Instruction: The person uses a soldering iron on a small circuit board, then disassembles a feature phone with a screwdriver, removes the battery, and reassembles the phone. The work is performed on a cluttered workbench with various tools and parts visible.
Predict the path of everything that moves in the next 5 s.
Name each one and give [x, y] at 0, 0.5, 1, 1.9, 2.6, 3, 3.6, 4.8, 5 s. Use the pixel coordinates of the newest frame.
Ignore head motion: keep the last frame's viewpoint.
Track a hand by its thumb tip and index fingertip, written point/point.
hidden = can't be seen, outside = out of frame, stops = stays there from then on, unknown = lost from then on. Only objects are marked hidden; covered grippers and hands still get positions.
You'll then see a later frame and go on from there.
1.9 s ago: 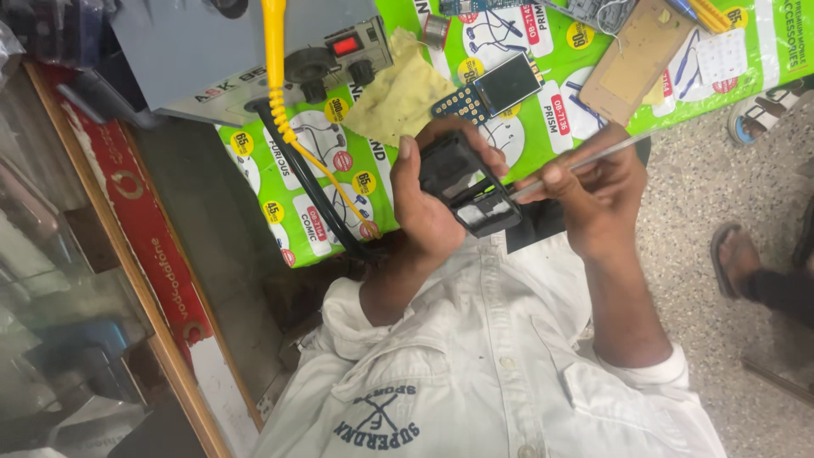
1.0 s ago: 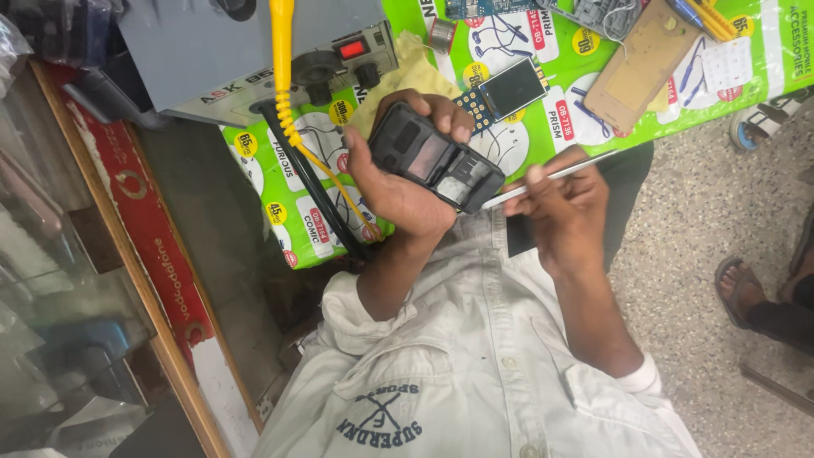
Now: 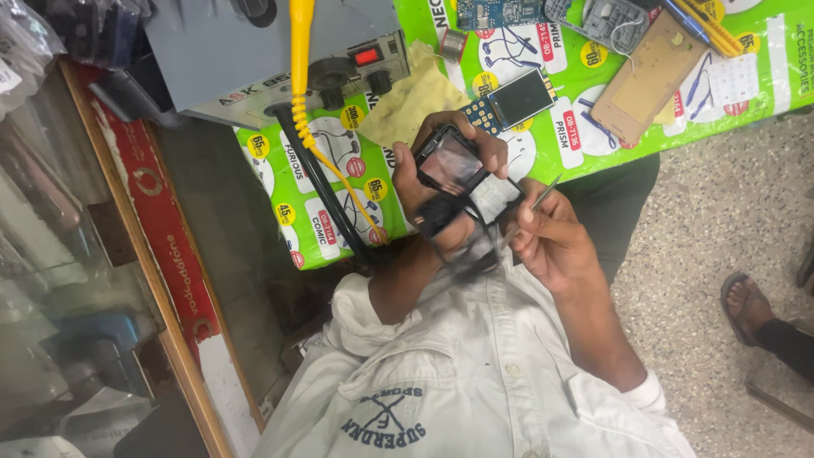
black phone front housing: [468, 176] [467, 157] [435, 134] [445, 171] [432, 167] [447, 162] [462, 158] stops
black phone back frame: [458, 237] [493, 233] [471, 216] [594, 32] [619, 50] stops
thin metal prying tool: [530, 211] [560, 215] [502, 267] hidden hidden hidden hidden hidden hidden
blue circuit board with screen: [506, 104] [506, 104] [506, 104] [506, 104] [530, 118] [554, 173] [474, 153] [453, 152] [453, 154]
rubber phone keypad: [493, 197] [497, 175] [474, 142] [457, 205] [444, 197] [463, 192] hidden hidden hidden
left hand: [389, 146]/[468, 139] [381, 137]/[452, 116] [343, 136]/[398, 91] [392, 112]/[426, 103] [387, 125]/[409, 110] [430, 129]/[433, 95] [438, 138]/[462, 98] [402, 123]/[462, 92] [450, 116]/[457, 79]
right hand: [528, 202]/[530, 201] [523, 208]/[537, 206] [458, 255]/[480, 214] [593, 47]/[611, 10] [545, 147]/[565, 86] [569, 198]/[583, 134] [477, 190]/[464, 100] [458, 191]/[474, 153] [481, 193]/[481, 158]

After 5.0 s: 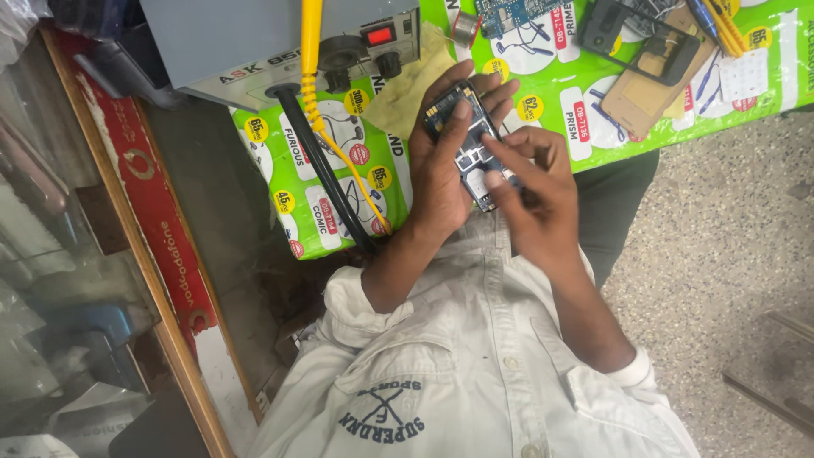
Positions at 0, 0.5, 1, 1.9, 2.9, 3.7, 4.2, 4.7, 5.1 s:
black phone front housing: [468, 148] [474, 144] [491, 169] [530, 200] [532, 188] [514, 178] [491, 126] [486, 129] [462, 152]
blue circuit board with screen: [468, 145] [474, 143] [492, 169] hidden [534, 191] [518, 177] [535, 164] [551, 138] [566, 110]
left hand: [463, 105]/[469, 66] [459, 108]/[466, 64] [499, 140]/[512, 109] [561, 219]/[575, 181] [540, 176]/[550, 159] [499, 143]/[531, 103] [526, 127]/[499, 82] [475, 90]/[453, 32] [404, 87]/[462, 68]
right hand: [490, 185]/[491, 149] [519, 189]/[517, 174] [511, 195]/[510, 178] [551, 200]/[552, 175] [553, 194]/[565, 169] [525, 160]/[544, 138] [564, 133]/[562, 102] [548, 125]/[566, 82] [578, 104]/[621, 56]

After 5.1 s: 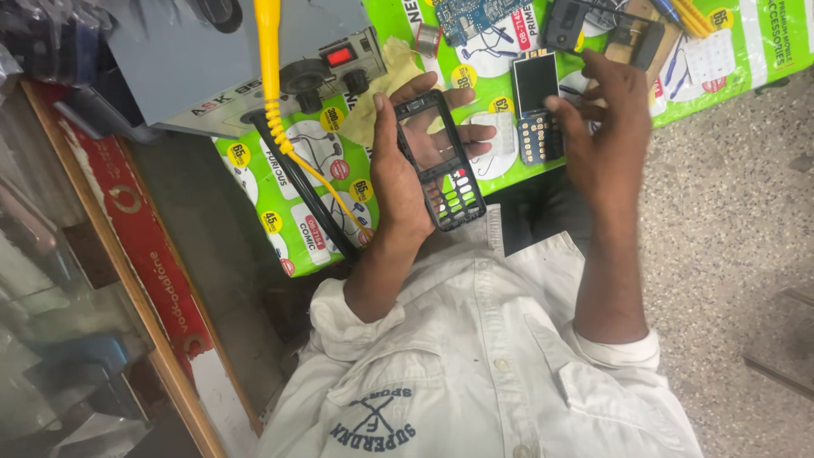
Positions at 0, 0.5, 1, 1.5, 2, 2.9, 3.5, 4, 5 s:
black phone front housing: [440, 159] [431, 147] [449, 130] [413, 104] [409, 133] stops
white keypad dome sheet: [710, 57] [710, 57] [700, 65] [696, 76] [552, 145] [542, 135] stops
rubber phone keypad: [495, 137] [495, 137] [495, 137] [469, 123] [448, 114] stops
left hand: [375, 102]/[431, 77] [385, 98]/[407, 85] [445, 126]/[420, 87] [490, 150]/[476, 111] [519, 154]/[521, 134] [530, 178]/[530, 153] stops
right hand: [551, 101]/[587, 51] [728, 62]/[774, 23] [712, 76]/[745, 41] [725, 78]/[735, 69] [573, 143]/[581, 135] [562, 135]/[571, 129] [564, 136]/[570, 129] [564, 136]/[572, 132] [564, 144]/[568, 133]

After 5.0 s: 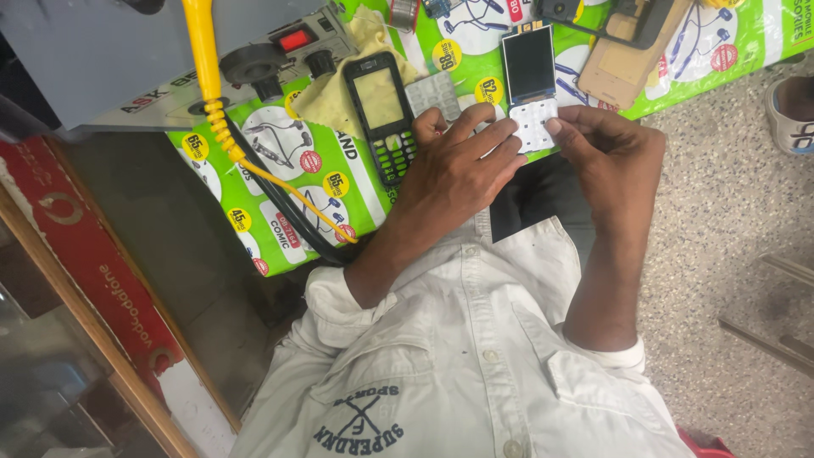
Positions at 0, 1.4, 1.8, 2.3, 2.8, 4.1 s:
blue circuit board with screen: [530, 89] [469, 146] [471, 146] [488, 145] [491, 146] [477, 141]
white keypad dome sheet: [533, 126] [478, 188] [482, 188] [493, 188] [492, 191] [561, 164]
left hand: [519, 164]/[514, 144] [412, 121]/[500, 102] [416, 118]/[503, 104] [439, 116]/[527, 139] [445, 118]/[526, 115] [433, 115]/[510, 103]
right hand: [555, 126]/[560, 114] [499, 186]/[504, 167] [514, 181]/[515, 166] [482, 208]/[494, 185] [483, 210]/[489, 192] [571, 176]/[577, 157]

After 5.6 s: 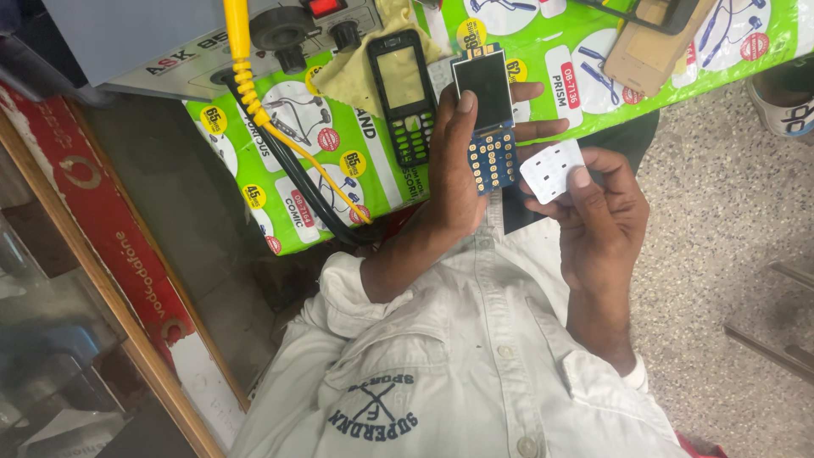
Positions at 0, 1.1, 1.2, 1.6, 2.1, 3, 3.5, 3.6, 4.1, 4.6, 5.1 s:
blue circuit board with screen: [487, 118] [554, 131] [554, 132] [555, 133] [552, 129] [551, 129] [543, 123] [544, 122] [398, 81] [390, 111] [369, 128]
white keypad dome sheet: [553, 172] [539, 181] [540, 182] [540, 183] [538, 180] [535, 179] [533, 173] [531, 171] [417, 134] [406, 162] [386, 177]
rubber phone keypad: [441, 78] [441, 78] [441, 78] [441, 78] [441, 78] [441, 78] [441, 78] [441, 78] [441, 78] [443, 75] [447, 94]
left hand: [461, 95]/[504, 71] [527, 178]/[540, 76] [528, 180]/[543, 79] [530, 178]/[539, 81] [526, 174]/[538, 76] [517, 192]/[541, 73] [516, 184]/[544, 70] [512, 182]/[542, 66] [339, 135]/[374, 34] [322, 165]/[356, 63] [308, 185]/[333, 77]
right hand: [582, 173]/[572, 157] [545, 170]/[592, 161] [546, 169]/[593, 165] [545, 171]/[589, 170] [566, 171]/[579, 163] [562, 173]/[576, 163] [560, 167]/[573, 162] [569, 166]/[576, 163] [542, 139]/[549, 134] [473, 122]/[468, 64] [469, 127]/[473, 112]

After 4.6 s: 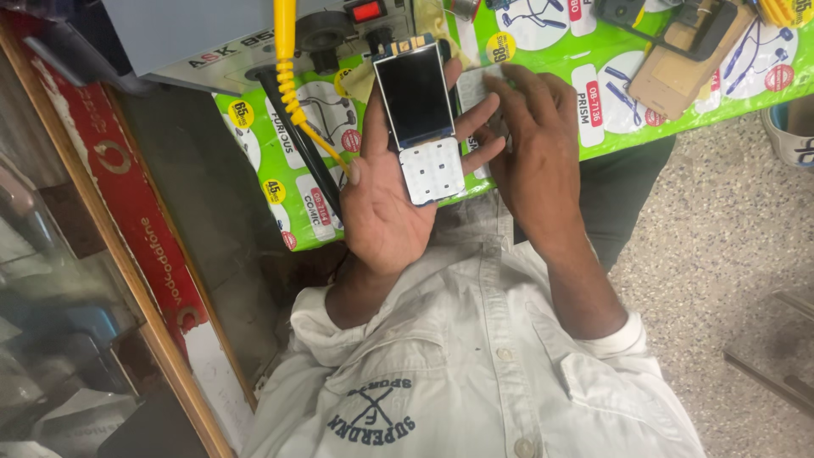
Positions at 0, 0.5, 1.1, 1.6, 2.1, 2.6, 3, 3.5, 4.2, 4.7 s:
black phone front housing: [430, 103] [430, 103] [430, 103] [430, 103] [430, 103] [440, 87] [536, 122] [585, 99] [511, 123] [532, 135]
blue circuit board with screen: [421, 120] [399, 135] [383, 128] [369, 124] [380, 121] [404, 113] [466, 120] [490, 99] [504, 99] hidden
white keypad dome sheet: [432, 170] [411, 183] [397, 177] [387, 174] [395, 173] [417, 163] [468, 169] [501, 141] hidden hidden
rubber phone keypad: [478, 89] [483, 110] [459, 130] [440, 145] hidden hidden hidden [569, 149] [521, 168] [528, 177]
left hand: [352, 168]/[389, 71] [338, 187]/[366, 83] [314, 178]/[353, 82] [298, 176]/[339, 80] [310, 174]/[348, 78] [341, 158]/[374, 65] [412, 155]/[444, 64] [452, 123]/[474, 54] [500, 129]/[506, 69] [517, 145]/[538, 110]
right hand: [495, 134]/[494, 78] [491, 139]/[496, 125] [441, 189]/[455, 130] [447, 171]/[457, 147] [441, 186]/[446, 150] [432, 200]/[429, 149] [540, 160]/[560, 124] [574, 168]/[597, 125] [531, 184]/[554, 152] [553, 164]/[578, 158]

